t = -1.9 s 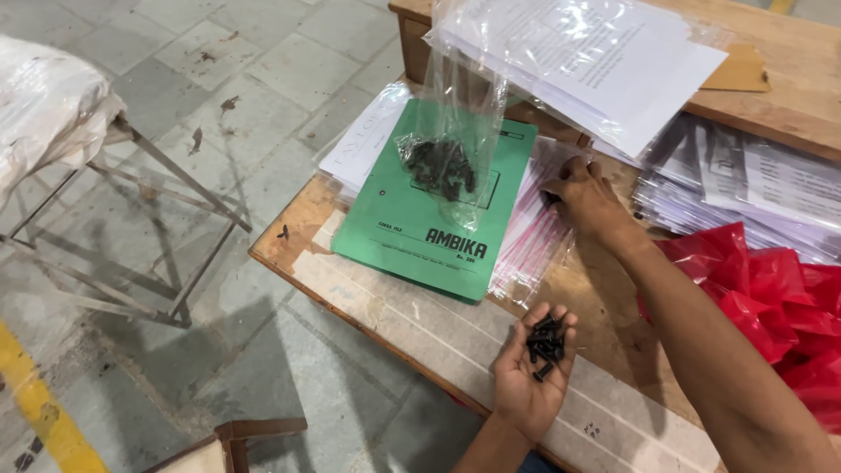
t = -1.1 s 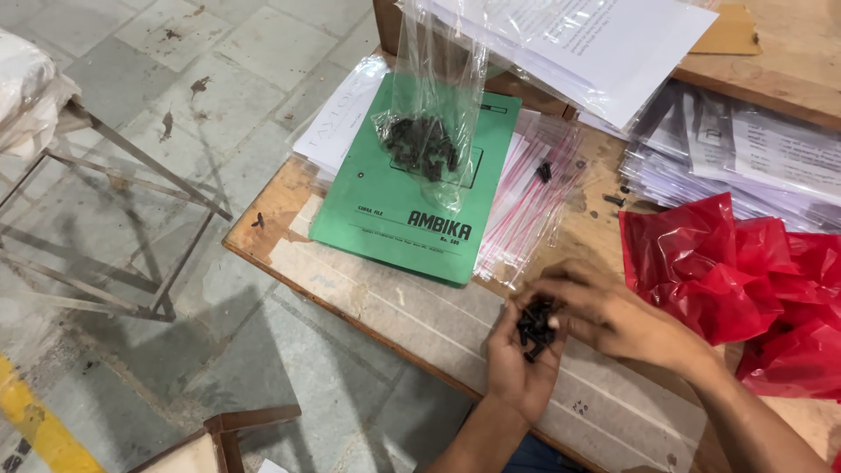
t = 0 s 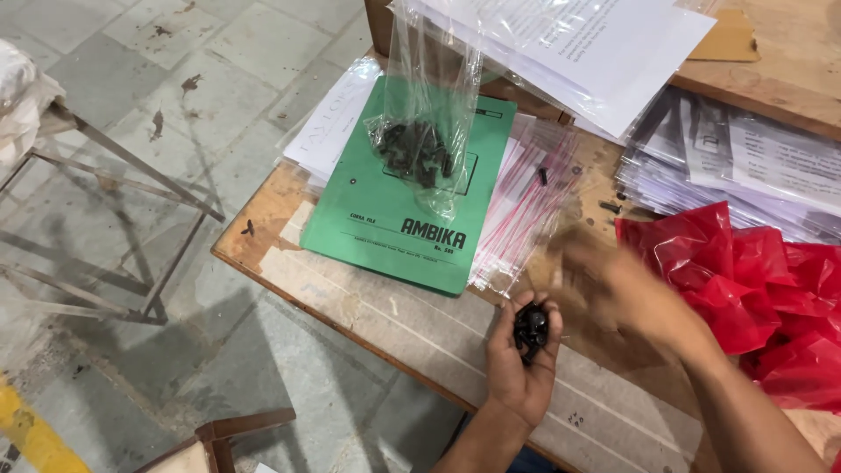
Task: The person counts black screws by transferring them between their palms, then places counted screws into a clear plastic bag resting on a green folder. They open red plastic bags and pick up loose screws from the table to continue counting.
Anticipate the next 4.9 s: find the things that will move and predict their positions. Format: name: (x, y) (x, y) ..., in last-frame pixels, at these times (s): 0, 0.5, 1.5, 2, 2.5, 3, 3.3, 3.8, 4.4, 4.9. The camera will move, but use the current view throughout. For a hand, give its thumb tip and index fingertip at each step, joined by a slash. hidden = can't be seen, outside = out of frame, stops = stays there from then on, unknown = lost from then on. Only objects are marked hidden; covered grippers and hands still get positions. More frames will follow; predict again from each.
clear plastic bag of black screws: (426, 116) (426, 116) (435, 125) (434, 130) (448, 141) (441, 135) (434, 126) (470, 146) stops
black screw: (543, 176) (560, 208) hidden hidden hidden hidden hidden hidden hidden hidden
black screw: hidden hidden hidden hidden hidden hidden hidden (600, 245) (587, 278) hidden
left hand: (503, 302)/(528, 296) (496, 304)/(522, 294) (500, 306)/(520, 325) (505, 291)/(524, 314) (500, 291)/(519, 315) (497, 289)/(518, 312) (497, 291)/(520, 312) (503, 293)/(537, 277) (516, 297)/(542, 281) (520, 298)/(545, 286)
right hand: (575, 276)/(540, 244) (545, 213)/(535, 193) (490, 89)/(463, 84) (416, 143)/(405, 142) (454, 122)/(421, 133) (430, 134)/(416, 118) (521, 113)/(504, 99) (614, 241)/(596, 223) (596, 291)/(577, 267) (592, 301)/(575, 265)

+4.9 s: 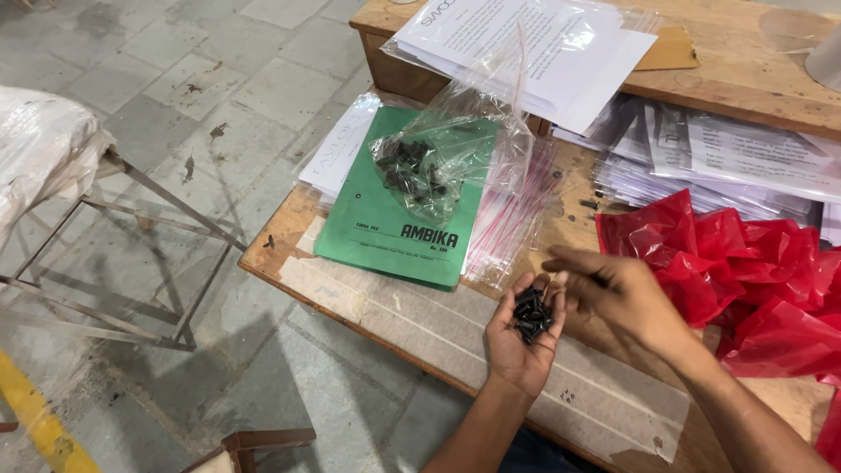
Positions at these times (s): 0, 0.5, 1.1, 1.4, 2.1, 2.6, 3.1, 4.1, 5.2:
handful of black screws: (531, 314) (527, 329) (523, 336) (560, 309) (523, 305) (520, 296) stops
left hand: (506, 289)/(527, 276) (504, 299)/(520, 305) (500, 306)/(522, 315) (516, 288)/(545, 295) (484, 291)/(506, 263) (494, 287)/(512, 254) (502, 285)/(515, 255) (506, 284)/(517, 256) (510, 291)/(518, 256)
right hand: (564, 282)/(549, 253) (589, 139)/(568, 110) (534, 116)/(517, 111) (603, 290)/(587, 280) (625, 301)/(588, 278) (634, 312)/(599, 287) (629, 313)/(597, 295) (624, 314)/(593, 297) (625, 313)/(591, 298)

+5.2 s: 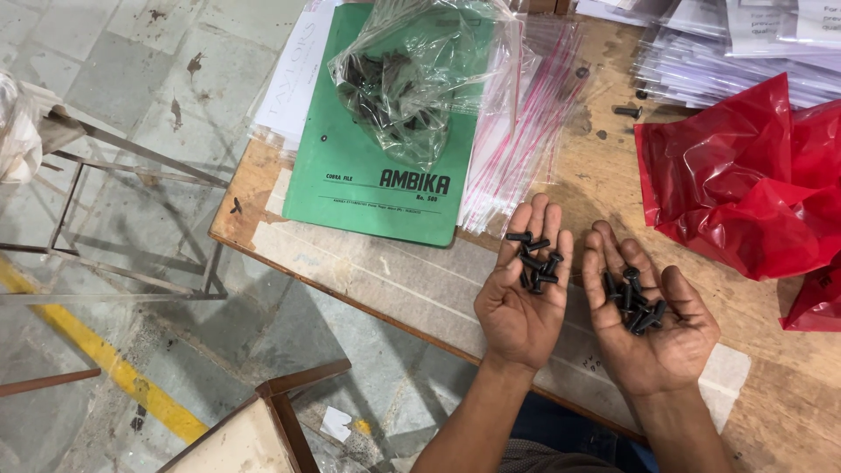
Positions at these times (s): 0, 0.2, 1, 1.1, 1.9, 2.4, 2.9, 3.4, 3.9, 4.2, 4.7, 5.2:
handful of black screws: (535, 261) (534, 261) (534, 261) (534, 261) (535, 261) (535, 263) (534, 264) (520, 268) stops
left hand: (514, 259)/(525, 203) (531, 278)/(528, 202) (538, 271)/(524, 205) (537, 273)/(524, 206) (535, 284)/(525, 204) (528, 291)/(527, 203) (517, 274)/(527, 210) (492, 249)/(519, 228) (494, 247)/(518, 239) stops
right hand: (679, 265)/(630, 246) (679, 264)/(630, 247) (679, 266)/(631, 247) (677, 267)/(629, 247) (676, 266)/(629, 246) (676, 266)/(629, 246) (699, 266)/(620, 233) (707, 265)/(613, 227) (710, 270)/(617, 226) (696, 291)/(617, 226) (691, 300)/(614, 226) (687, 290)/(615, 225)

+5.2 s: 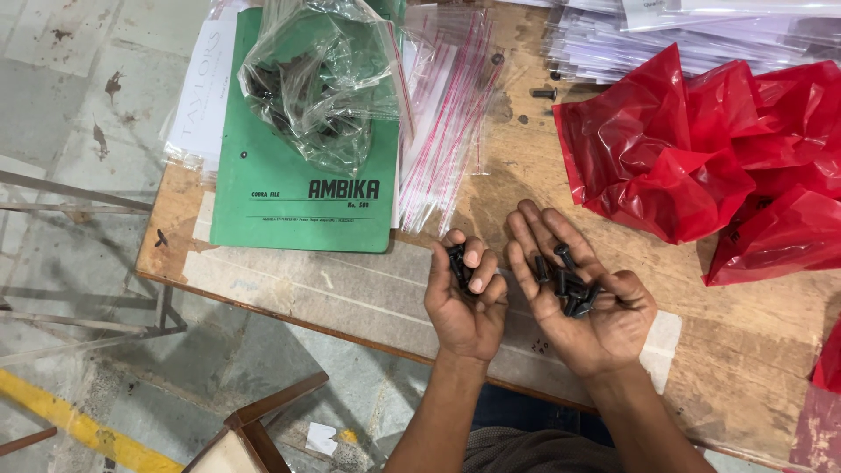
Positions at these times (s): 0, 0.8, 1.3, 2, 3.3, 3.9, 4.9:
handful of black screws: (460, 267) (415, 297) (407, 287) (419, 288) stops
handful of black screws: (569, 282) (488, 256) (446, 243) stops
left hand: (433, 248)/(457, 238) (380, 280)/(414, 282) (367, 283)/(382, 237) (379, 282)/(401, 230) (383, 281)/(404, 230) stops
right hand: (610, 268)/(543, 211) (472, 235)/(458, 211) (531, 227)/(520, 195) (451, 299)/(434, 267) (440, 285)/(429, 259) stops

